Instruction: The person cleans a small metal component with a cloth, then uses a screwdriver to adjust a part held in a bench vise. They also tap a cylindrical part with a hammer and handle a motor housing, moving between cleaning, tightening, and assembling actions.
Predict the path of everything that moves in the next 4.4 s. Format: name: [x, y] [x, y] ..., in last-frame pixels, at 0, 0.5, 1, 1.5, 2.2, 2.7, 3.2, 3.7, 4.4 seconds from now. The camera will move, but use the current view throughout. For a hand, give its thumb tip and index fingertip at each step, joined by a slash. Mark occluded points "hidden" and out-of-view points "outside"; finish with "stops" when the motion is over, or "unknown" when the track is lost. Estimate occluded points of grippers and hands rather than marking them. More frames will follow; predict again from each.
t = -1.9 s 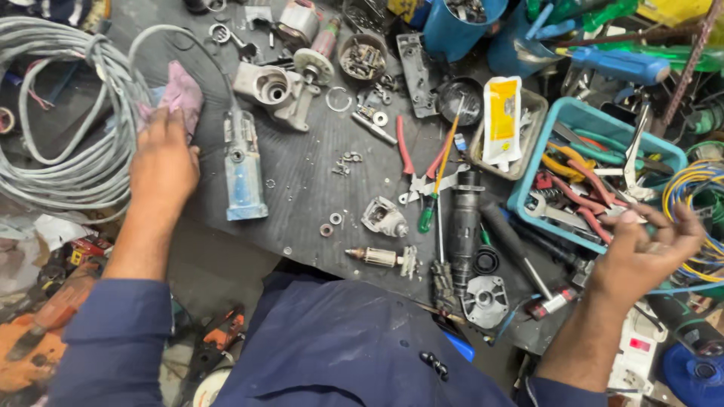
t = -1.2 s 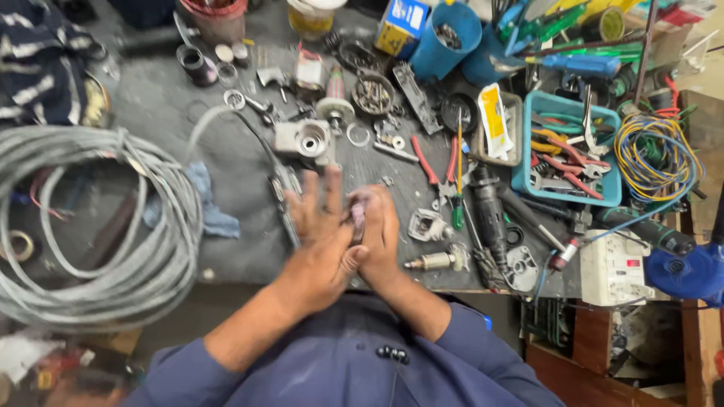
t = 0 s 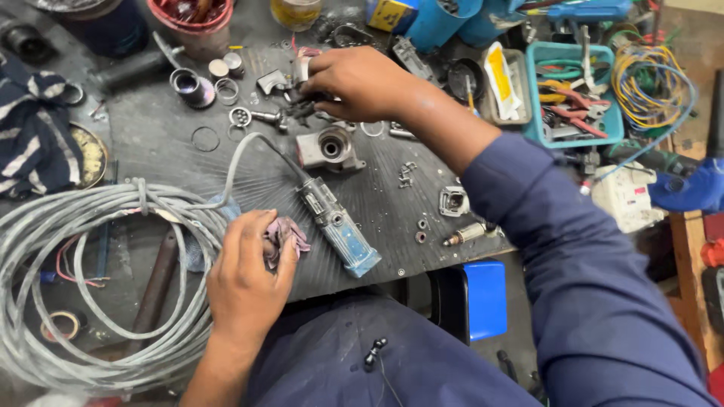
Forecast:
bearing puller with T-bar screw: [301, 109] [414, 247] [442, 275] [473, 263] [453, 247] [445, 246] [448, 250] [452, 250] [458, 252]
left hand: [294, 240]/[271, 210] [414, 275]/[409, 276] [453, 272]/[455, 266] [462, 262]/[469, 258] [444, 246]/[447, 257] [430, 251]/[439, 253] [440, 258]/[449, 259] [428, 240]/[447, 256] [446, 235]/[463, 249]
right hand: [322, 113]/[306, 96] [463, 279]/[478, 257] [477, 307]/[489, 286] [536, 294]/[546, 273] [505, 271]/[515, 250] [503, 272]/[509, 250] stops

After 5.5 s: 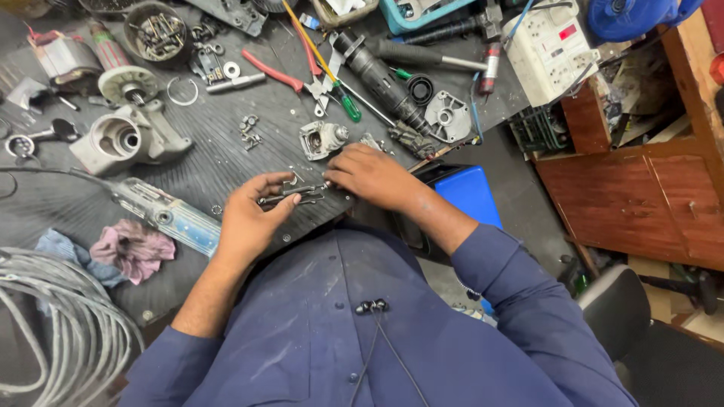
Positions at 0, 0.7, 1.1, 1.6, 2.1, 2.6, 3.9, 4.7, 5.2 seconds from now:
bearing puller with T-bar screw: [294, 196] [364, 169] [351, 179] [349, 180] [358, 177] [384, 163] [341, 181] [372, 181] [369, 183]
left hand: [298, 199]/[292, 175] [363, 174]/[357, 151] [357, 181]/[348, 157] [353, 181]/[340, 154] [355, 174]/[334, 143] [365, 173]/[356, 145] [258, 186]/[258, 207] [342, 192]/[336, 199] [339, 209]/[326, 226]
right hand: [343, 189]/[329, 175] [376, 195]/[373, 155] [366, 189]/[366, 166] [367, 189]/[364, 166] [372, 185]/[369, 162] [380, 176]/[378, 154] [377, 187]/[373, 166] [384, 184]/[381, 163] [384, 186]/[382, 165]

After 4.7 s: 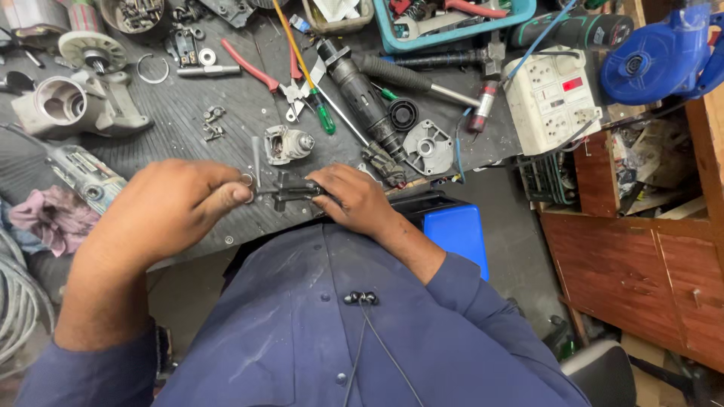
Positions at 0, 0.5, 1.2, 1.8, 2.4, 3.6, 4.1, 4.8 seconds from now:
bearing puller with T-bar screw: [291, 192] [294, 195] [294, 197] [306, 194] [299, 194] [317, 184] [316, 182] [311, 187]
left hand: [239, 197]/[240, 203] [226, 214]/[212, 229] [259, 186]/[260, 188] [275, 226]/[287, 193] [280, 201]/[272, 187] [286, 199]/[292, 189] [273, 141]/[289, 157] [295, 171]/[298, 157]
right hand: [314, 199]/[311, 175] [312, 201]/[310, 178] [313, 204]/[310, 180] [319, 202]/[316, 180] [315, 205]/[314, 182] [324, 197]/[323, 175] stops

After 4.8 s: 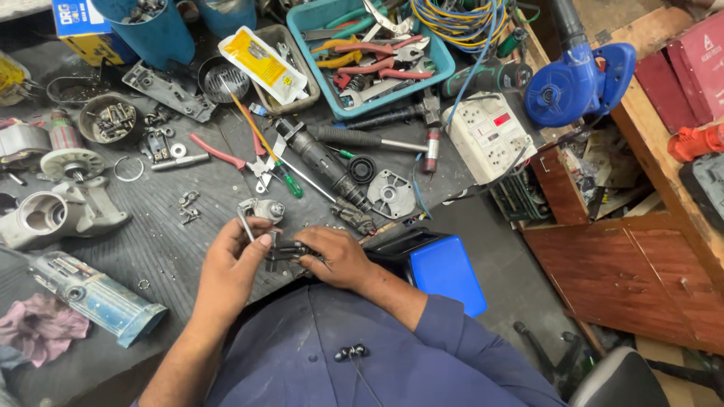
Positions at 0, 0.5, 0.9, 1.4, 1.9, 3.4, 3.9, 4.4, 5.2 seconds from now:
bearing puller with T-bar screw: [285, 250] [281, 251] [224, 287] outside outside outside outside outside outside
left hand: [267, 238]/[268, 225] [263, 239]/[253, 220] [216, 321]/[200, 286] outside outside outside unknown
right hand: [297, 261]/[296, 240] [295, 261]/[292, 239] [241, 298]/[235, 281] outside outside outside outside outside outside

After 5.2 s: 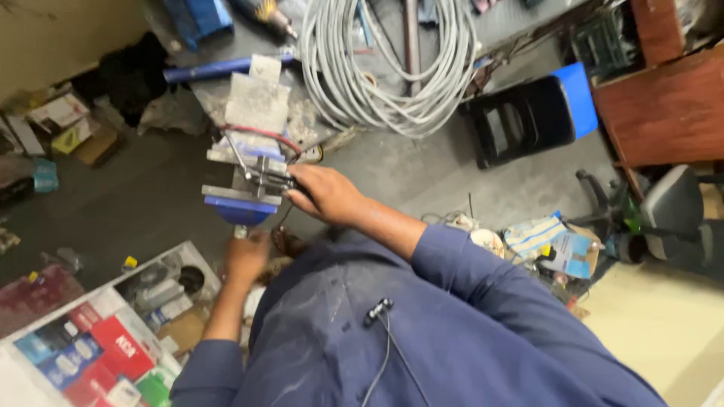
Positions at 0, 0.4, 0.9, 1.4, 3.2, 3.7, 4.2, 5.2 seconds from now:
bearing puller with T-bar screw: [271, 180] [266, 180] [262, 182] [255, 185] [272, 184] [285, 170] [290, 166] [265, 183]
bench vise steel handle: [241, 234] [239, 231] [153, 227] [281, 234] [265, 232] stops
left hand: [263, 228]/[258, 218] [250, 223]/[245, 200] [220, 231]/[229, 224] [188, 218]/[161, 196] unknown
right hand: [289, 197]/[287, 171] [287, 199]/[284, 171] [284, 201]/[281, 175] [279, 203]/[276, 175] [286, 204]/[281, 172] [297, 191]/[299, 166] [324, 181]/[311, 157] [278, 205]/[281, 191]

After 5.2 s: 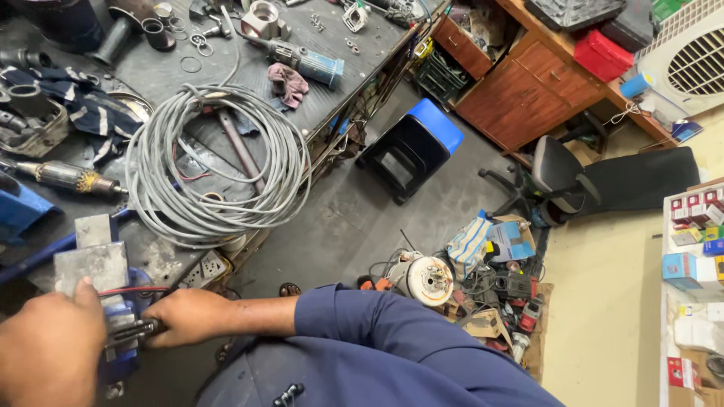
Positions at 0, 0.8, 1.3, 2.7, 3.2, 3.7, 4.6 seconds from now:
bearing puller with T-bar screw: [129, 332] [123, 332] [137, 325] [130, 331] [130, 340] [128, 340] [143, 325]
left hand: [85, 286]/[69, 320] [106, 374]/[95, 353] [111, 371]/[89, 389] [125, 364]/[101, 361] [104, 373]/[83, 370] [92, 365]/[76, 363] [128, 331]/[112, 312]
right hand: [148, 348]/[150, 331] [155, 340]/[150, 326] [169, 329]/[167, 318] [167, 335]/[167, 322] [159, 340]/[168, 329] [160, 340]/[167, 329] [163, 335]/[173, 322]

